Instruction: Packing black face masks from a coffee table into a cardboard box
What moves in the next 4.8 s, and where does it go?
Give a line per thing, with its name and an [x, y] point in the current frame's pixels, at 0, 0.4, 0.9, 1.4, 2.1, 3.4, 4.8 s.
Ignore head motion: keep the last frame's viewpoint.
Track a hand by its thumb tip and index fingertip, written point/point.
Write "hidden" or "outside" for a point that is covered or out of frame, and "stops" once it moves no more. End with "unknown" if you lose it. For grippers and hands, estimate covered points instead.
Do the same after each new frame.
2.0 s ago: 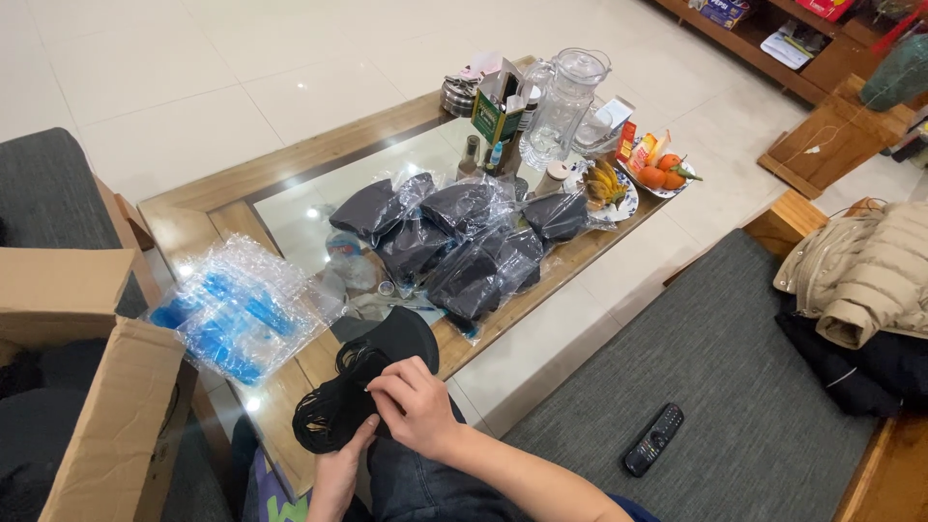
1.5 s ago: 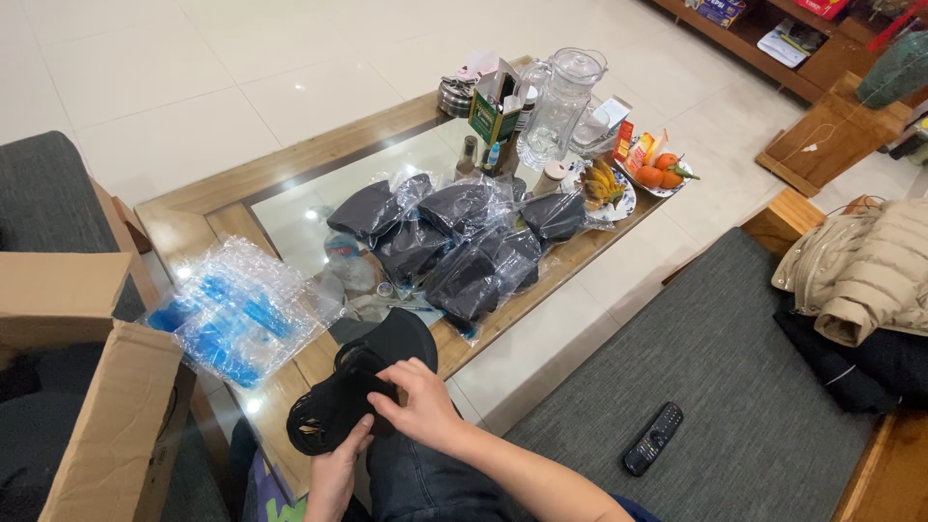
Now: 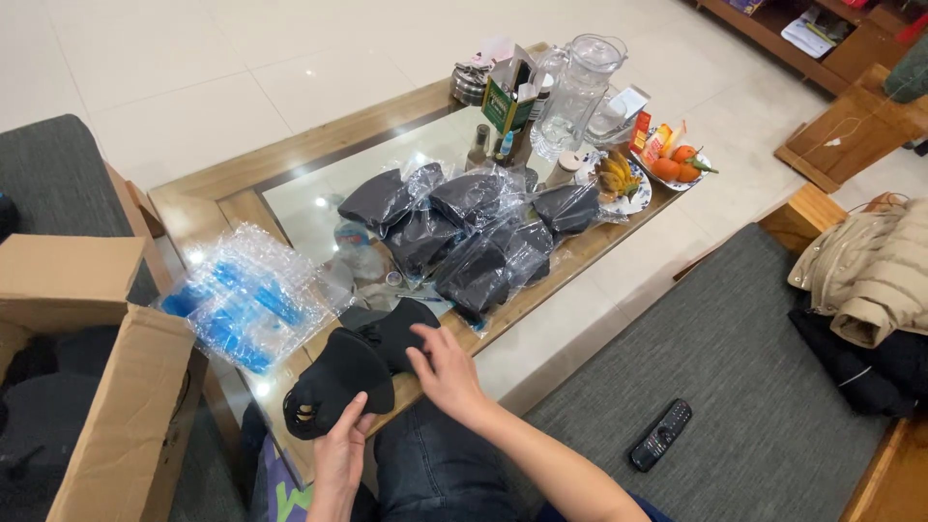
stack of black face masks: [336, 383] [352, 385] [343, 390] [335, 401] [343, 404] [342, 405] [311, 398]
left hand: [364, 397]/[345, 377] [384, 398]/[370, 376] [378, 400]/[360, 381] [376, 402]/[365, 386] [385, 405]/[371, 389] [383, 405]/[368, 387] [350, 400]/[335, 392]
right hand: [411, 351]/[412, 329] [401, 385]/[397, 346] [392, 393]/[391, 347] [388, 395]/[382, 382] [395, 387]/[385, 374] [394, 381]/[393, 383] [404, 374]/[402, 367]

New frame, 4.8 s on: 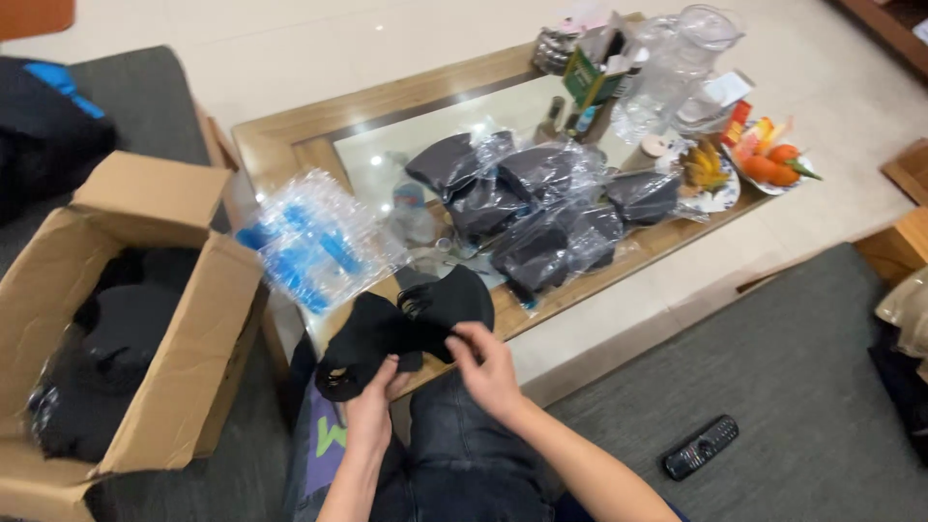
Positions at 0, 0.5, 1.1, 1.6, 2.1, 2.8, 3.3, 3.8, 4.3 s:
stack of black face masks: [360, 348] [367, 349] [387, 346] [388, 349] [382, 358] [357, 347] [375, 346] [397, 349] [384, 357]
black face mask: [412, 335] [449, 305] [466, 293] [466, 293] [466, 293] hidden hidden hidden hidden
black face mask: hidden hidden hidden hidden [430, 318] [453, 306] [469, 295] stops
left hand: [395, 357]/[382, 346] [395, 361]/[374, 344] [415, 369]/[403, 344] [418, 363]/[399, 339] [418, 363]/[403, 343] [385, 355]/[350, 339] [402, 358]/[372, 340] [424, 365]/[410, 339] [416, 365]/[394, 343]
right hand: [452, 341]/[451, 334] [475, 319]/[483, 313] [426, 354]/[438, 307] [432, 355]/[437, 308] [432, 356]/[429, 351] [469, 320]/[477, 313] [466, 317]/[481, 290] [433, 350]/[438, 305] [432, 351]/[428, 346]

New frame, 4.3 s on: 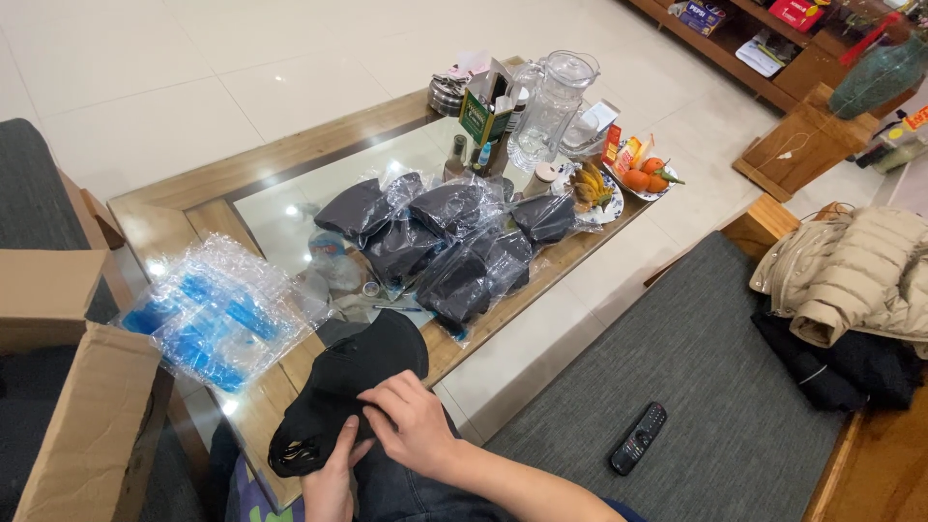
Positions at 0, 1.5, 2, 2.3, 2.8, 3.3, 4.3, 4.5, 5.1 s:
stack of black face masks: [319, 421] [320, 410] [324, 413] [312, 424] [319, 421] [280, 421] [342, 400] [339, 405] [337, 410]
black face mask: [342, 381] [395, 338] [395, 338] [395, 338] [395, 338] hidden hidden hidden hidden
black face mask: hidden hidden hidden [332, 386] [342, 390] [378, 354] [396, 335] stops
left hand: [355, 422]/[328, 404] [353, 422]/[329, 401] [354, 421]/[327, 394] [345, 416]/[331, 406] [362, 423]/[338, 401] [314, 423]/[282, 415] [380, 413]/[354, 388] [374, 417]/[352, 391] [374, 418]/[350, 393]
right hand: [366, 405]/[362, 400] [376, 378]/[376, 346] [365, 409]/[359, 360] [363, 409]/[352, 403] [372, 389]/[374, 383] [406, 346]/[407, 355] [394, 393]/[388, 358] [391, 398]/[383, 364] [388, 400]/[383, 366]

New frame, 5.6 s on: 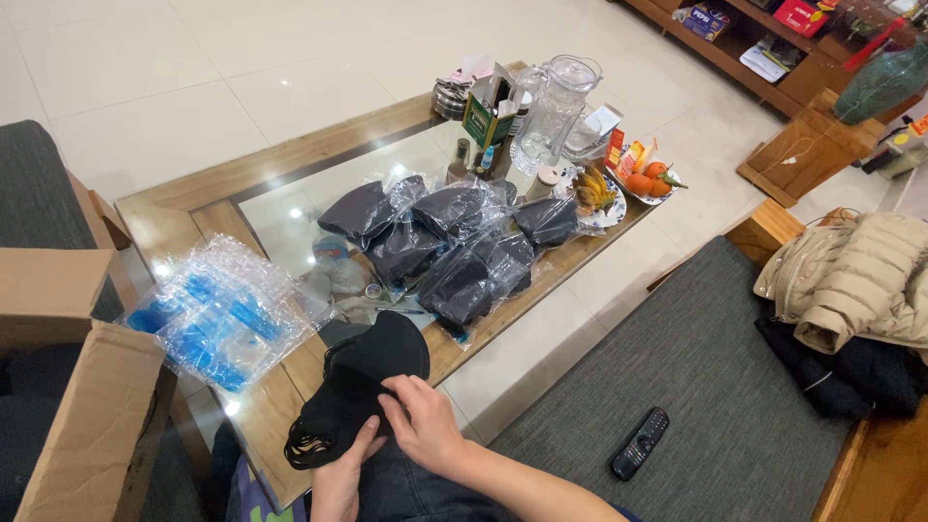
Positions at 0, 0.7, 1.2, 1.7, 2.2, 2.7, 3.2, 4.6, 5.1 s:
stack of black face masks: [334, 416] [287, 418] [319, 412] [333, 413] [326, 420] [309, 419] [308, 416] [326, 410] [326, 410]
black face mask: [354, 377] [359, 356] [391, 334] [391, 334] [391, 334] [391, 334] hidden hidden hidden
black face mask: hidden hidden hidden hidden [349, 378] [359, 369] [378, 356] [392, 346] [392, 346]
left hand: [377, 423]/[352, 396] [317, 420]/[290, 409] [350, 421]/[328, 402] [370, 420]/[344, 397] [364, 422]/[343, 402] [343, 421]/[319, 410] [341, 424]/[303, 406] [355, 421]/[319, 400] [355, 421]/[326, 400]
right hand: [384, 399]/[383, 388] [396, 352]/[403, 354] [390, 365]/[394, 343] [381, 402]/[376, 367] [373, 407]/[371, 399] [394, 367]/[399, 375] [401, 367]/[408, 343] unknown

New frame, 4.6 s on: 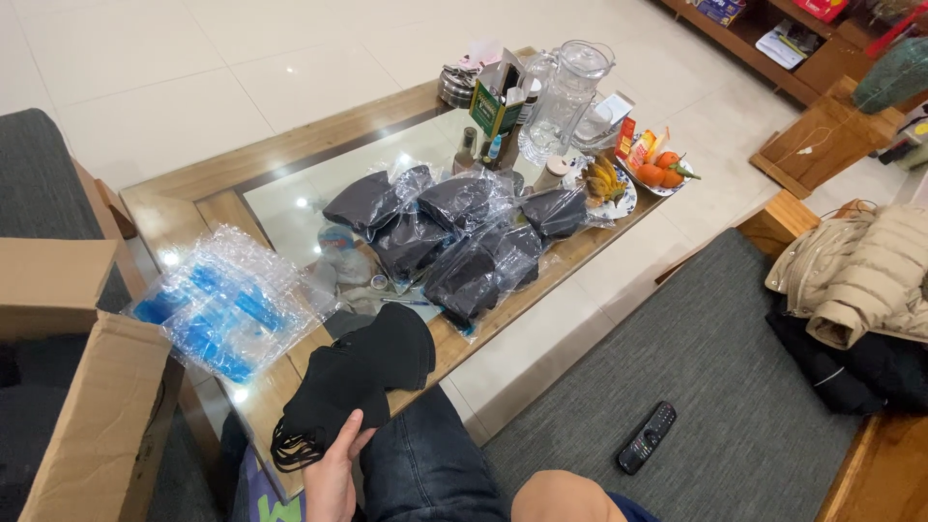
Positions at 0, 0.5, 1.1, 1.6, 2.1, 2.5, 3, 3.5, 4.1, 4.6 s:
stack of black face masks: [331, 402] [331, 402] [332, 405] [333, 407] [332, 412] [332, 410] [284, 412] [319, 403] [347, 403] [348, 405]
black face mask: hidden hidden hidden hidden [345, 383] [350, 377] [365, 362] [396, 338] stops
left hand: [359, 414]/[324, 391] [360, 413]/[331, 391] [362, 420]/[342, 398] [373, 420]/[347, 391] [372, 418]/[348, 393] [375, 419]/[353, 394] [313, 417]/[273, 407] [349, 414]/[319, 393] [380, 420]/[362, 393] [381, 422]/[359, 394]

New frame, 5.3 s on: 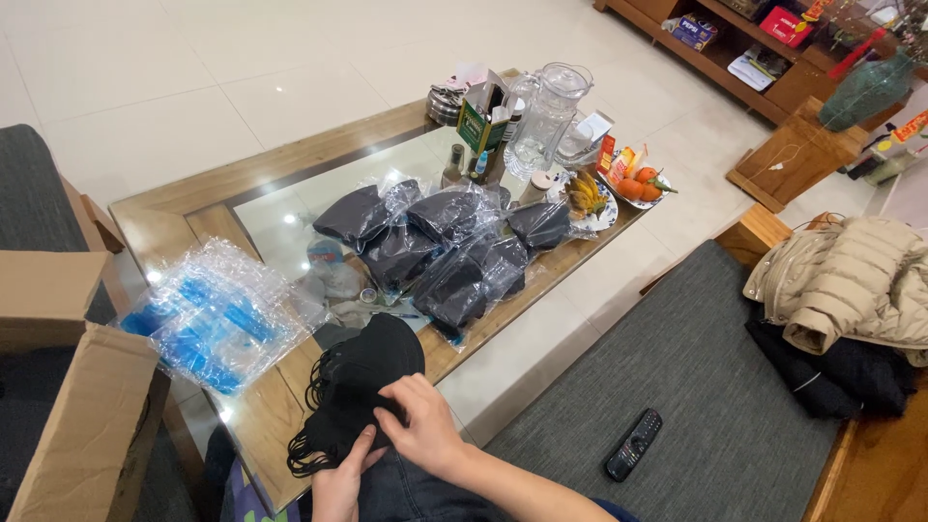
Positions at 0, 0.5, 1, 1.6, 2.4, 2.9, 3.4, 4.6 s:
stack of black face masks: [336, 418] [327, 420] [281, 422] [310, 419] [337, 415] [335, 421] [330, 424] [303, 420]
black face mask: [352, 378] [352, 394] [364, 366] [387, 347] stops
left hand: [372, 431]/[352, 408] [371, 433]/[347, 406] [317, 428]/[284, 416] [344, 429]/[309, 409] [371, 432]/[348, 406] [373, 435]/[353, 408] [370, 431]/[348, 406] [340, 428]/[313, 412]
right hand: [379, 408]/[382, 403] [374, 390]/[377, 382] [384, 368]/[394, 360] [388, 359]/[396, 337] [384, 404]/[376, 379] [373, 416]/[376, 399] [375, 413]/[371, 404] [381, 385]/[385, 378]

